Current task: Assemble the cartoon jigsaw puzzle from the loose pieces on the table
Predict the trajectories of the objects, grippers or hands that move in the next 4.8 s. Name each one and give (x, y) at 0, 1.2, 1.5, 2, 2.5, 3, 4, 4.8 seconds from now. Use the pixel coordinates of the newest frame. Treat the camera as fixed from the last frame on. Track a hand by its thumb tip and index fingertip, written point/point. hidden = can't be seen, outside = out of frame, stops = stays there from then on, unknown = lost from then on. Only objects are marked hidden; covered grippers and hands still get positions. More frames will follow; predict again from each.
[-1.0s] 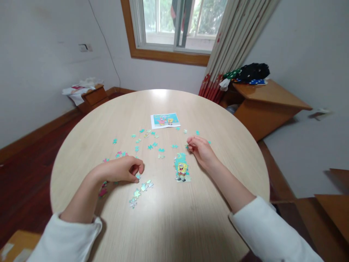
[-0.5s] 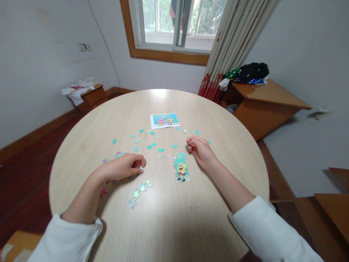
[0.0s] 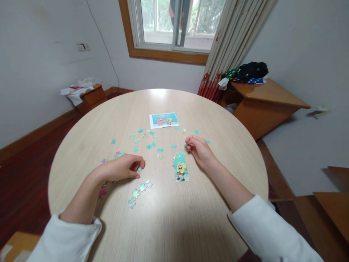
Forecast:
teal and pink puzzle piece: (140, 170) (140, 165) (140, 165) (141, 165) (144, 162) (138, 144) (168, 157) (170, 165)
left hand: (140, 176)/(139, 172) (142, 168)/(141, 166) (142, 168)/(142, 164) (140, 168)/(141, 166) (144, 162)/(143, 163) (140, 144)/(130, 142) (171, 157)/(157, 159) (168, 164)/(166, 164)
right hand: (187, 142)/(187, 143) (187, 142)/(187, 143) (187, 142)/(187, 143) (187, 142)/(187, 143) (187, 142)/(187, 143) (187, 142)/(186, 143) (168, 157)/(163, 154) (170, 161)/(168, 166)

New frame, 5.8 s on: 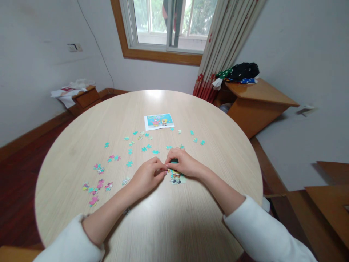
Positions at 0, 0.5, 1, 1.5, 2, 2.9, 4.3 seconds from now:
left hand: (167, 171)/(169, 174) (166, 172)/(171, 174) (165, 172)/(169, 173) (167, 170)/(170, 172) (168, 172)/(168, 174) (161, 172)/(169, 172) (122, 143)/(120, 147)
right hand: (165, 166)/(165, 168) (165, 166)/(165, 168) (173, 164)/(168, 161) (175, 167)/(170, 162) (175, 167)/(171, 162) (178, 149)/(173, 147) (179, 150)/(171, 150)

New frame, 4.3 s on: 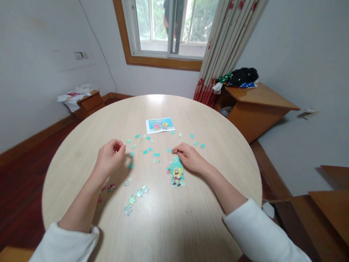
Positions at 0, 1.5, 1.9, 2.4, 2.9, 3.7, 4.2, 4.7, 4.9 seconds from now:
pale blue and white puzzle piece: (145, 189) (145, 189) (145, 189) (148, 187) (159, 171) (168, 158) (170, 164) stops
left hand: (125, 146)/(123, 149) (134, 186)/(134, 180) (148, 195)/(142, 187) (146, 190)/(146, 190) (161, 169)/(155, 168) (159, 166)/(161, 167) (155, 184)/(167, 185) stops
right hand: (180, 153)/(171, 153) (177, 154)/(170, 155) (176, 154)/(170, 155) (176, 154)/(170, 155) (166, 161)/(160, 161) (166, 160)/(163, 155) (168, 162)/(168, 163) stops

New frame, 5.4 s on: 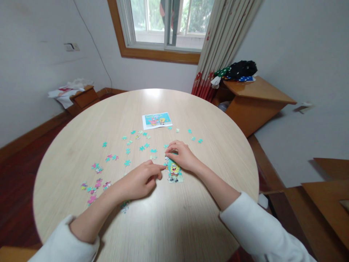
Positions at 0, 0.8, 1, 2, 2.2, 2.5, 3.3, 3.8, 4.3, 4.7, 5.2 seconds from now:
pale blue and white puzzle piece: (166, 158) (166, 159) (166, 159) (166, 158) (166, 158) (165, 157) (164, 157) (164, 155) (164, 155) (165, 151) (165, 151)
left hand: (151, 180)/(161, 184) (152, 181)/(161, 184) (151, 181)/(160, 185) (151, 181)/(159, 185) (152, 181)/(160, 185) (151, 181)/(161, 185) (148, 168)/(154, 174) (141, 163)/(147, 166) (124, 151)/(127, 153) (128, 164)/(124, 169) (127, 182)/(123, 178)

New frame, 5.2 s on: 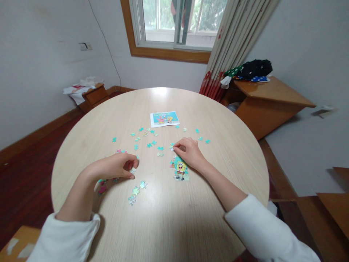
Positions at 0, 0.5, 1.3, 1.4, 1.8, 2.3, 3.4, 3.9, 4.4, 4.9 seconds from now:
pale lilac and teal puzzle piece: (132, 200) (132, 200) (162, 171) (161, 163) (160, 166) (160, 165) (165, 160) (173, 156) (172, 160) (173, 161)
left hand: (136, 176)/(133, 172) (138, 199)/(135, 183) (163, 169)/(159, 166) (160, 160)/(159, 161) (161, 169)/(160, 166) (159, 167)/(162, 165) (166, 160)/(159, 161) (167, 162)/(165, 166) (162, 169)/(173, 171) (162, 170)/(173, 171)
right hand: (174, 148)/(173, 149) (174, 149)/(174, 150) (174, 148)/(174, 150) (174, 149)/(174, 150) (174, 148)/(173, 151) (173, 149)/(172, 151) (166, 160)/(160, 160) (173, 153)/(170, 155) (172, 157)/(169, 159) (171, 157)/(171, 159)

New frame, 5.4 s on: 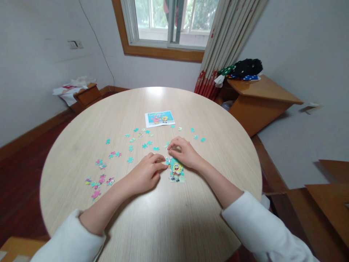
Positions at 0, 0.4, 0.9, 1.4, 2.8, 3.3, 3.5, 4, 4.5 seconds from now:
left hand: (158, 171)/(170, 170) (161, 174)/(168, 175) (170, 185)/(174, 172) (169, 191)/(174, 177) (112, 185)/(116, 168) (102, 188)/(110, 176) (87, 190)/(94, 184) (94, 192)/(102, 188) (122, 205)/(132, 193)
right hand: (170, 151)/(168, 151) (178, 145)/(174, 146) (182, 145)/(178, 146) (183, 153)/(175, 152) (171, 196)/(175, 170) (166, 202)/(170, 176) (167, 200)/(171, 176) (177, 192)/(173, 175) (190, 185)/(179, 178)

